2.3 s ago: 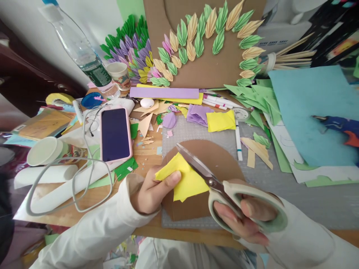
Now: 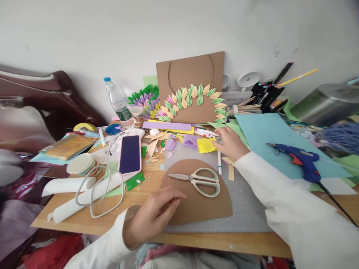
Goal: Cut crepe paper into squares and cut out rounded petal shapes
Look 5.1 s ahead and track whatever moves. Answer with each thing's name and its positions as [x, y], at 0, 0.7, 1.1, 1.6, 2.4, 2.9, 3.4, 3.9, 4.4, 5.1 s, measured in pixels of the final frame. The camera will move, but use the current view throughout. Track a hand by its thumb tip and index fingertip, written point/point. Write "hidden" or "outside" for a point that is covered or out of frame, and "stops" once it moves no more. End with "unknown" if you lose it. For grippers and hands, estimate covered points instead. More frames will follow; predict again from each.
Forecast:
white-handled scissors: [196, 180] [193, 179] [221, 165] [260, 170] [252, 165] stops
yellow crepe paper squares: [206, 145] [206, 145] [206, 145] [206, 145] [204, 144] [204, 144] [208, 141] [198, 143] stops
rounded brown cardboard piece: [196, 196] [196, 196] [196, 192] [194, 186] stops
left hand: [179, 201]/[188, 200] [179, 224]/[188, 207] [179, 222]/[186, 211] [176, 212]/[184, 205] [179, 218]/[185, 210] [179, 216]/[186, 209] [179, 217]/[186, 210] [179, 216]/[185, 209] [177, 216]/[182, 211] [177, 216]/[181, 211]
right hand: [211, 140]/[210, 135] [204, 184]/[195, 179] [231, 176]/[227, 169] [258, 171]/[257, 172] [207, 144]/[208, 147] [205, 144]/[209, 147] [216, 137]/[214, 136] [194, 147]/[195, 141] [190, 144]/[191, 141] [194, 141]/[192, 136]

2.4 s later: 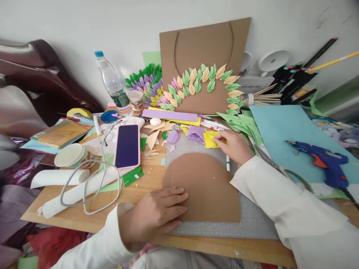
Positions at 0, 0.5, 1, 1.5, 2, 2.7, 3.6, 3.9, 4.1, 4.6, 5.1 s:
yellow crepe paper squares: [211, 138] [211, 137] [217, 135] [205, 136] [205, 136] [205, 136] [205, 136] [205, 136] [205, 136] [219, 132] [218, 134]
purple crepe paper squares: [196, 134] [196, 134] [196, 134] [196, 134] [192, 132] [193, 132] [216, 122] [185, 161] [184, 171] [181, 172] [191, 186]
left hand: [181, 221]/[187, 212] [181, 219]/[189, 212] [181, 219]/[189, 212] [181, 219]/[188, 211] [179, 220]/[184, 214] [179, 219]/[184, 213] [176, 205]/[187, 193] [189, 165]/[197, 157] [187, 161]/[195, 158] [177, 164]/[190, 157] [181, 185]/[197, 179]
right hand: [215, 138]/[216, 141] [213, 138]/[216, 141] [227, 130]/[225, 130] [200, 141]/[201, 134] [195, 137]/[196, 134] [200, 134]/[198, 128] [222, 123]/[226, 115] [198, 167]/[194, 166] [197, 173]/[191, 167] [216, 150]/[207, 146] [187, 198]/[184, 168]

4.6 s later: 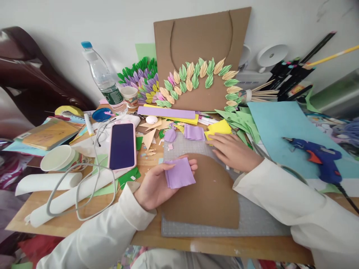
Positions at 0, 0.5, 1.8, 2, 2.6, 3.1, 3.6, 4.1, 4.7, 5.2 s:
purple crepe paper squares: [179, 173] [191, 189] [196, 185] [194, 181] [194, 182] [193, 181] [189, 174] [194, 183] [194, 182] [197, 190]
left hand: [175, 166]/[189, 157] [181, 189]/[197, 182] [182, 171]/[189, 167] [190, 181]/[201, 174] [192, 182]/[203, 186] [194, 184]/[202, 182] [187, 173]/[198, 170] [192, 186]/[205, 171] [197, 190]/[208, 183] [200, 195]/[208, 200]
right hand: [215, 149]/[205, 145] [187, 202]/[183, 171] [211, 182]/[216, 187] [203, 179]/[206, 183] [203, 182]/[207, 182] [201, 180]/[205, 175] [204, 196]/[210, 198] [202, 181]/[206, 184] [202, 181]/[207, 181] [199, 186]/[195, 184]

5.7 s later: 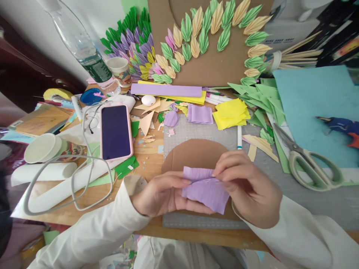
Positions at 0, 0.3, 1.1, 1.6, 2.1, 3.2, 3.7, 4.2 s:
purple crepe paper squares: [205, 188] [206, 188] [203, 187] [203, 186] [200, 178] [194, 169] [193, 171] [202, 185]
left hand: [193, 184]/[214, 181] [193, 178]/[203, 174] [196, 197]/[204, 202] [205, 184]/[211, 193] [200, 180]/[212, 190] [194, 173]/[200, 168] [197, 173]/[199, 171] [201, 180]/[195, 202]
right hand: [222, 176]/[220, 182] [224, 188]/[226, 192] [200, 176]/[201, 179] [204, 176]/[202, 177] [209, 171]/[214, 173] [199, 169]/[200, 169] [205, 168]/[206, 165] [211, 171]/[218, 183]

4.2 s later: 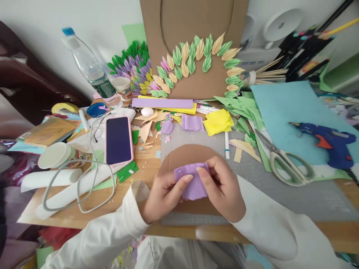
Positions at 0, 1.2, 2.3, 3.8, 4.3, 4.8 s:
purple crepe paper squares: [192, 181] [195, 221] [197, 213] [189, 164] [190, 171] [190, 168]
left hand: [190, 176]/[188, 196] [190, 204]/[194, 214] [180, 202]/[189, 199] [180, 185]/[180, 177] [178, 187]/[185, 174] [185, 204]/[196, 178]
right hand: [199, 168]/[205, 178] [191, 194]/[206, 203] [204, 192]/[204, 197] [191, 154]/[192, 157] [192, 158]/[192, 163] [218, 145]/[220, 143]

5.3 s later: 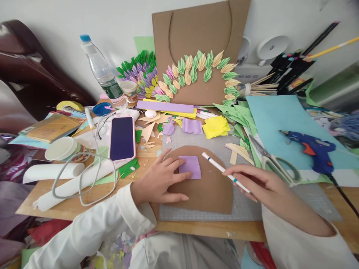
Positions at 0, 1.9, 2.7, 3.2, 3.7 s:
white marker with teal band: [225, 172] [228, 234] [219, 235] [192, 209] [191, 205]
left hand: [188, 199]/[192, 175] [196, 211]/[203, 202] [186, 202]/[181, 213] [181, 199]/[183, 212] [180, 202]/[191, 205]
right hand: [234, 173]/[227, 176] [218, 236]/[214, 222] [204, 218]/[198, 223] [203, 219]/[195, 222] [203, 215]/[188, 216]

